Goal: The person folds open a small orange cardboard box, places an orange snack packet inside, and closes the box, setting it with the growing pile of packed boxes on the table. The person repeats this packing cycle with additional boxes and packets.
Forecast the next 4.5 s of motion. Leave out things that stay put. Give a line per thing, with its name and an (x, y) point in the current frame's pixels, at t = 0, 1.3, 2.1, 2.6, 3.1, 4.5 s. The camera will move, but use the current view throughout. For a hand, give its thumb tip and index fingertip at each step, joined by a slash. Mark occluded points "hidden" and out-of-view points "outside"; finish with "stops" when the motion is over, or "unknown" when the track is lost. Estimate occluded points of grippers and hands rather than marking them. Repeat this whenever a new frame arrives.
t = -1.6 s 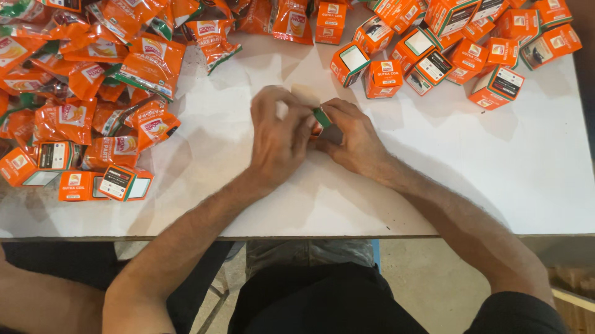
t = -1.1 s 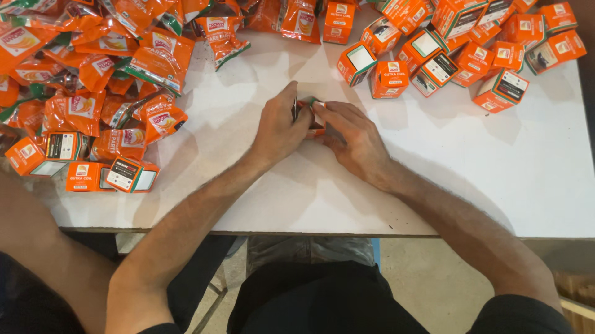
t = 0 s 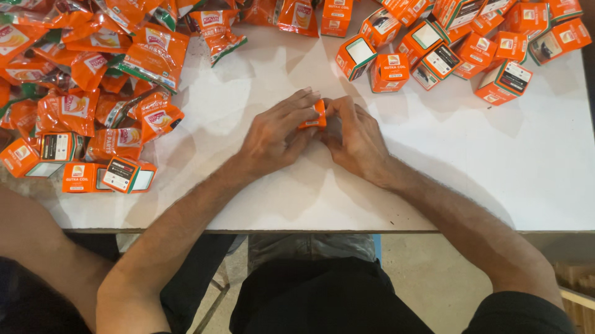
orange snack packet: (218, 33) (218, 33) (278, 82) (308, 109) (306, 106) (299, 107)
right hand: (321, 138)/(332, 110) (328, 117)/(338, 69) (316, 137)/(324, 111) (314, 138)/(315, 100) (313, 137)/(314, 91) (314, 138)/(308, 100)

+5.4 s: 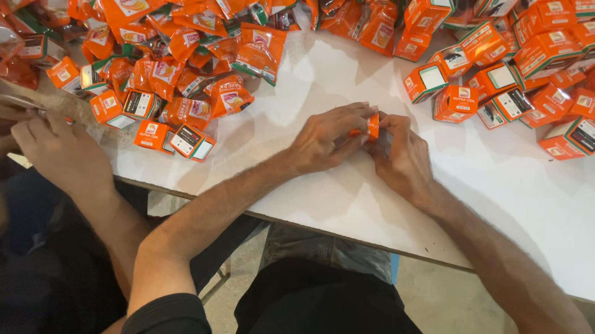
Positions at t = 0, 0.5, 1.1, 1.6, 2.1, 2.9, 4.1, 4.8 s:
small orange cardboard box: (368, 126) (384, 104) hidden hidden hidden hidden hidden hidden
small orange cardboard box: hidden hidden (354, 129) (368, 131) (362, 149) (355, 130) (364, 137) (377, 113)
orange snack packet: (229, 96) (229, 96) (229, 96) (244, 96) (385, 119) (358, 127) hidden hidden
left hand: (361, 137)/(363, 126) (322, 109)/(330, 77) (334, 124)/(340, 104) (248, 123)/(252, 96) (354, 144)/(374, 129) (352, 120)/(366, 114) (356, 151)/(357, 139) (345, 124)/(355, 99)
right hand: (367, 145)/(387, 122) (400, 120)/(403, 101) (377, 146)/(361, 112) (357, 151)/(379, 100) (361, 155)/(373, 118) (357, 155)/(375, 122) (364, 153)/(374, 130) (388, 131)/(388, 113)

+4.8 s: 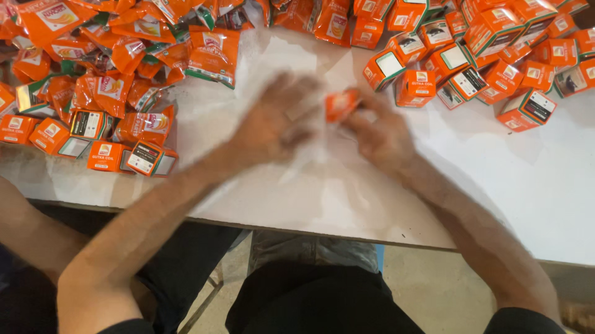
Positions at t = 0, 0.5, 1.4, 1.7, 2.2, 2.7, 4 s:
small orange cardboard box: hidden hidden (340, 121) (332, 121) (328, 120) (321, 111) (324, 113)
orange snack packet: (213, 56) (213, 56) (318, 122) (329, 116) (326, 113) (323, 112) hidden
left hand: (310, 120)/(316, 94) (313, 48)/(317, 4) (305, 131)/(304, 122) (324, 136)/(329, 108) (326, 111)/(323, 100) (323, 107)/(329, 94) (321, 127)/(321, 117)
right hand: (354, 122)/(351, 104) (334, 119)/(360, 66) (328, 139)/(333, 107) (329, 141)/(332, 106) (324, 141)/(332, 104) (327, 143)/(336, 98) (330, 135)/(341, 109)

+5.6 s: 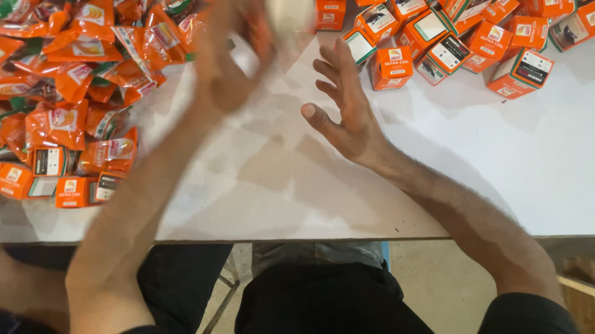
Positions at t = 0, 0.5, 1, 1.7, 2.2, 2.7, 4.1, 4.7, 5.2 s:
small orange cardboard box: (284, 20) (292, 105) (310, 113) (289, 109) (282, 107) (288, 106) (391, 46) stops
small orange cardboard box: hidden hidden hidden hidden hidden hidden hidden (317, 79) (298, 111)
orange snack packet: (197, 32) (225, 43) (284, 105) (289, 108) (282, 111) hidden hidden hidden hidden
orange snack packet: (163, 39) (163, 39) (163, 39) (163, 39) (163, 39) (163, 39) (163, 39) (163, 39) (230, 87)
left hand: (292, 75)/(287, 37) (240, 65)/(228, 37) (307, 116)/(281, 116) (296, 105)/(283, 94) (275, 102)/(293, 93) (291, 103)/(291, 78) (165, 16)/outside (258, 97)/(254, 47) (245, 101)/(237, 68)
right hand: (309, 110)/(333, 51) (302, 126)/(307, 79) (306, 129)/(306, 87) (303, 130)/(306, 85) (301, 138)/(296, 91) (311, 123)/(307, 105) (313, 94)/(329, 49) (301, 109)/(316, 65) (305, 134)/(302, 101)

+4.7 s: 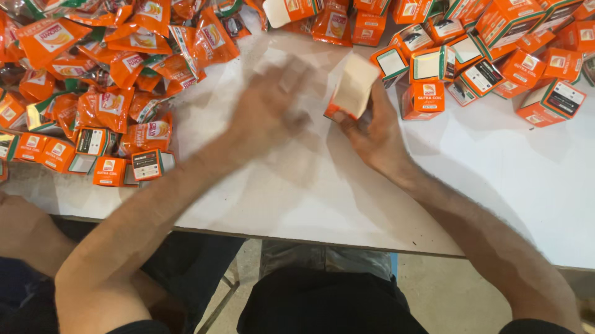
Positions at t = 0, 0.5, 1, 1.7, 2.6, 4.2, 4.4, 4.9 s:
small orange cardboard box: (351, 91) (328, 120) (327, 126) (321, 114) (324, 118) hidden (437, 33) (437, 33)
small orange cardboard box: (294, 9) (294, 9) (294, 9) (294, 9) (294, 9) hidden (356, 92) (328, 119)
orange snack packet: (214, 39) (273, 89) (322, 121) (321, 114) hidden hidden hidden hidden
orange snack packet: (332, 25) (332, 25) (332, 25) (332, 25) (332, 25) hidden hidden (327, 61)
left hand: (289, 103)/(294, 55) (279, 105)/(277, 73) (324, 136)/(328, 116) (314, 104)/(303, 103) (311, 109)/(314, 101) unknown
right hand: (333, 117)/(351, 77) (332, 143)/(333, 110) (329, 146)/(328, 110) (331, 142)/(334, 95) (331, 139)/(330, 117) (341, 113)/(383, 52) (343, 116)/(370, 67) (325, 144)/(337, 102)

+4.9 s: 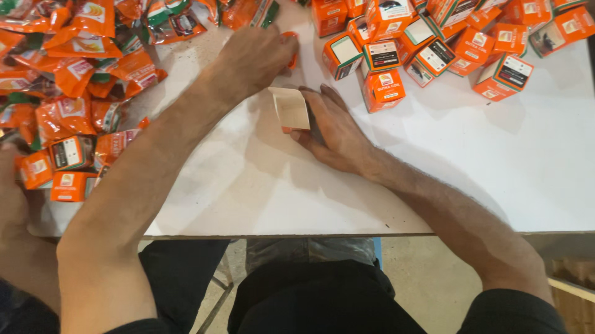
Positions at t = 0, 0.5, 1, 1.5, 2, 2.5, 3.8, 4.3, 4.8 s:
orange snack packet: (289, 51) (235, 89) (294, 111) (290, 108) (290, 111) hidden hidden hidden hidden
orange snack packet: (249, 13) (249, 13) (249, 13) (249, 13) (249, 13) (249, 13) (249, 13) (261, 11) (237, 84)
left hand: (278, 62)/(289, 43) (248, 100)/(234, 71) (295, 112)/(288, 104) (286, 99)/(283, 96) (285, 98)/(283, 100) (287, 134)/(287, 108) (277, 38)/(258, 1) (252, 32)/(269, 4) (248, 99)/(239, 82)
right hand: (294, 135)/(300, 92) (297, 140)/(299, 107) (296, 137)/(298, 102) (293, 136)/(301, 94) (293, 139)/(295, 110) (298, 134)/(310, 105) (289, 118)/(299, 58) (291, 121)/(297, 78) (289, 134)/(292, 95)

